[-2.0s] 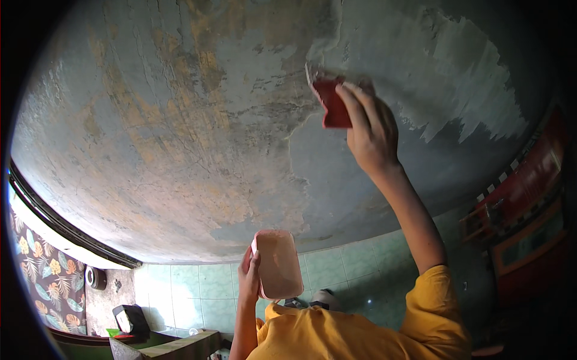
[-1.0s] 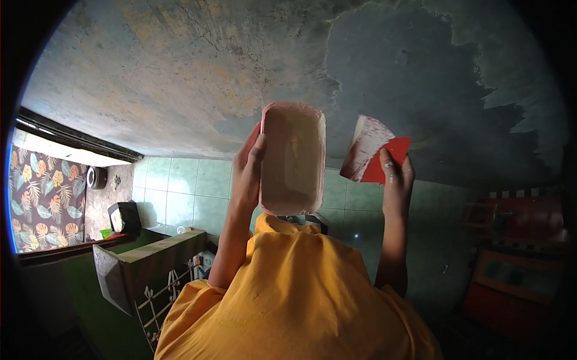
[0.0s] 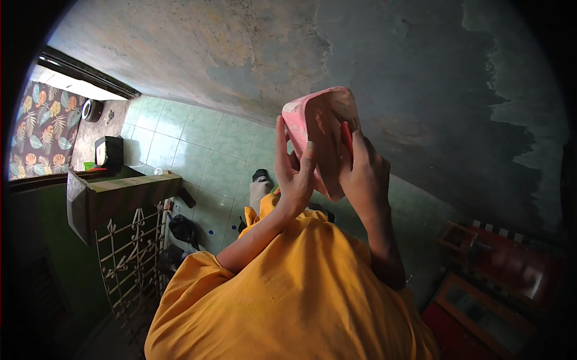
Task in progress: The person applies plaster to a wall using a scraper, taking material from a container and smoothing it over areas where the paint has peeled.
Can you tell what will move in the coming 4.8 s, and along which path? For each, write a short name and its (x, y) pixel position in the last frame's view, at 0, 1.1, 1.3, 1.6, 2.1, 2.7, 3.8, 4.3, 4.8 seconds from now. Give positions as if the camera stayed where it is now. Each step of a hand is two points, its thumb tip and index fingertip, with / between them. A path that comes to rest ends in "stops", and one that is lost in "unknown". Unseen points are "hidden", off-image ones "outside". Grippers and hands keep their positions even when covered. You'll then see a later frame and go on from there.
red plastic scraper: (345, 137) (332, 151) (347, 135) (330, 141) (321, 139) (357, 136) hidden hidden hidden
pink rectangular plaster container: (320, 139) (329, 137) (324, 140) (316, 142) (312, 144) (305, 145) (249, 102) (250, 99) (240, 106)
left hand: (308, 143)/(282, 115) (303, 149)/(280, 123) (300, 148)/(277, 119) (287, 144)/(280, 120) (282, 142)/(279, 121) (267, 126)/(272, 108) (218, 78)/(239, 68) (220, 74)/(242, 65) (211, 84)/(232, 75)
right hand: (343, 144)/(349, 128) (329, 161)/(324, 145) (348, 139)/(345, 123) (328, 149)/(335, 145) (320, 146)/(330, 143) (370, 129)/(369, 127) unknown

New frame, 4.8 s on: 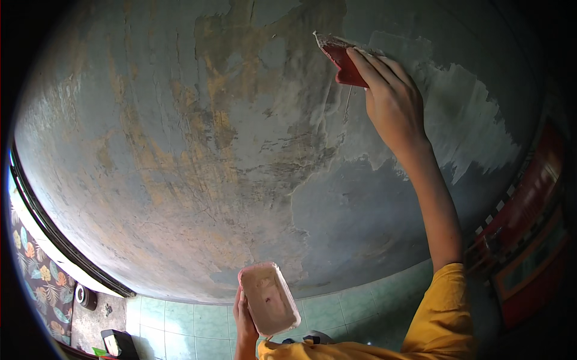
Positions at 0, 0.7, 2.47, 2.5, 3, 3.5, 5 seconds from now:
red plastic scraper: (346, 61) (323, 65) (310, 167) (309, 184) (309, 195) (299, 174) (292, 96)
pink rectangular plaster container: (269, 299) (276, 297) (271, 307) (271, 307) (271, 314) (269, 317) (233, 305)
left hand: (242, 291)/(249, 279) (249, 286)/(257, 277) (243, 299)/(249, 287) (243, 300)/(249, 288) (242, 307)/(248, 295) (242, 310)/(247, 299) (208, 294)/(219, 284)
right hand: (367, 84)/(354, 55) (344, 81)/(324, 56) (324, 170)/(313, 150) (318, 195)/(309, 177) (318, 206)/(306, 188) (309, 186)/(296, 168) (313, 119)/(296, 93)

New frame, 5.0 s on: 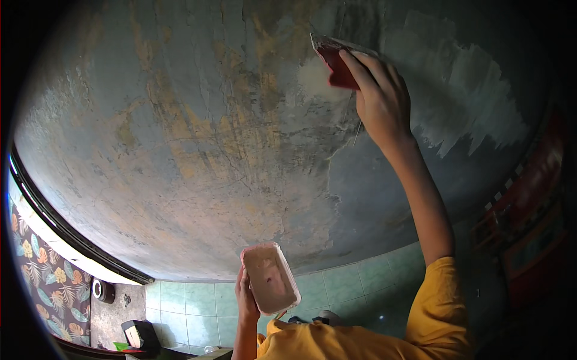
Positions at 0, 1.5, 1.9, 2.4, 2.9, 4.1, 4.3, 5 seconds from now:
red plastic scraper: (339, 63) (319, 138) (331, 178) (331, 180) (339, 251) (391, 252) (390, 253) (368, 298)
pink rectangular plaster container: (270, 278) (276, 287) (281, 288) (282, 288) (308, 272) (355, 290) (356, 290) (336, 283)
left hand: (244, 269)/(253, 258) (249, 281)/(256, 269) (255, 283)/(261, 271) (255, 280)/(263, 270) (281, 260)/(283, 246) (350, 274)/(320, 262) (355, 271)/(320, 260) (337, 262)/(308, 258)
right hand: (358, 85)/(344, 60) (335, 138)/(321, 123) (339, 189)/(328, 173) (340, 191)/(328, 176) (346, 242)/(341, 241) (397, 243)/(396, 233) (395, 245)/(392, 234) (371, 288)/(364, 281)

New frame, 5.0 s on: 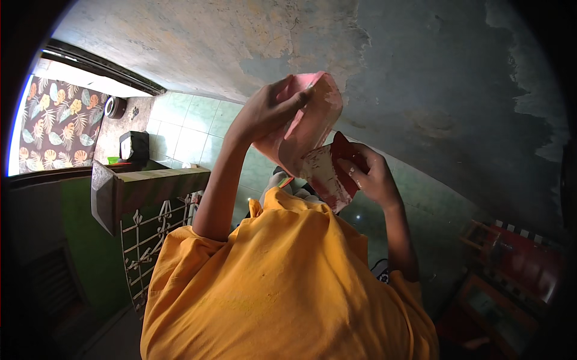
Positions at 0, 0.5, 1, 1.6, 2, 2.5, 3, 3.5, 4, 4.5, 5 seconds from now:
red plastic scraper: (331, 171) (327, 104) hidden hidden hidden hidden hidden hidden hidden hidden hidden
pink rectangular plaster container: (302, 124) (268, 93) (265, 105) (266, 103) (266, 104) (269, 107) (266, 107) (269, 111) (266, 109) stops
left hand: (312, 92)/(290, 80) (245, 71)/(250, 65) (240, 84)/(246, 75) (245, 82)/(252, 74) (246, 82)/(251, 76) (248, 84)/(253, 78) (246, 85)/(252, 79) (252, 88)/(255, 82) (248, 88)/(253, 82) (249, 87)/(254, 80) (245, 88)/(250, 80)
right hand: (342, 161)/(340, 147) (340, 95)/(333, 83) unknown

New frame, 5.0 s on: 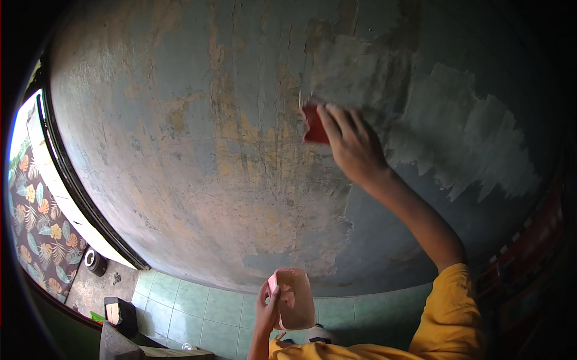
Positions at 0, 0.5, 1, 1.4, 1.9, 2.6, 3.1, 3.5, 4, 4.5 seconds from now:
red plastic scraper: (317, 121) (317, 112) (314, 117) (308, 199) (304, 198) (310, 131) (318, 100) (302, 177) (308, 186) (312, 202)
pink rectangular plaster container: (292, 299) (288, 302) (286, 302) (284, 304) (283, 303) (281, 303) (282, 302) (285, 302) (281, 309) (281, 310)
left hand: (277, 286)/(272, 278) (272, 290)/(266, 283) (269, 289)/(263, 282) (266, 291)/(259, 284) (267, 291)/(262, 283) (265, 291)/(258, 284) (265, 289)/(261, 282) (267, 290)/(261, 282) (263, 297)/(257, 288) (262, 296)/(257, 289)
right hand: (328, 130)/(325, 106) (332, 121)/(325, 97) (325, 132)/(318, 109) (318, 205)/(309, 185) (315, 204)/(306, 188) (320, 152)/(315, 129) (328, 114)/(322, 90) (315, 180)/(304, 163) (318, 193)/(312, 173) (324, 203)/(312, 189)

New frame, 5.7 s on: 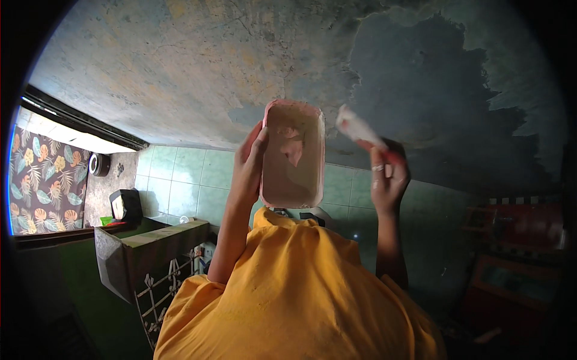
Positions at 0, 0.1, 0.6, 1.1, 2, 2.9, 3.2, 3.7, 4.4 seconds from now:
red plastic scraper: (365, 137) (335, 155) (409, 159) (415, 160) (361, 197) hidden hidden hidden outside
pink rectangular plaster container: (293, 155) (303, 155) (353, 167) (375, 167) (330, 159) (271, 147) (272, 145) (273, 144) (272, 152)
left hand: (265, 128)/(270, 118) (280, 126)/(288, 116) (349, 144)/(323, 129) (396, 159)/(359, 124) (328, 140)/(298, 133) (248, 127)/(250, 117) (251, 124)/(251, 115) (252, 123)/(255, 116) (255, 131)/(259, 122)
right hand: (369, 153)/(370, 142) (356, 167)/(346, 157) (417, 160)/(419, 152) (422, 151)/(421, 137) (366, 184)/(357, 179) unknown

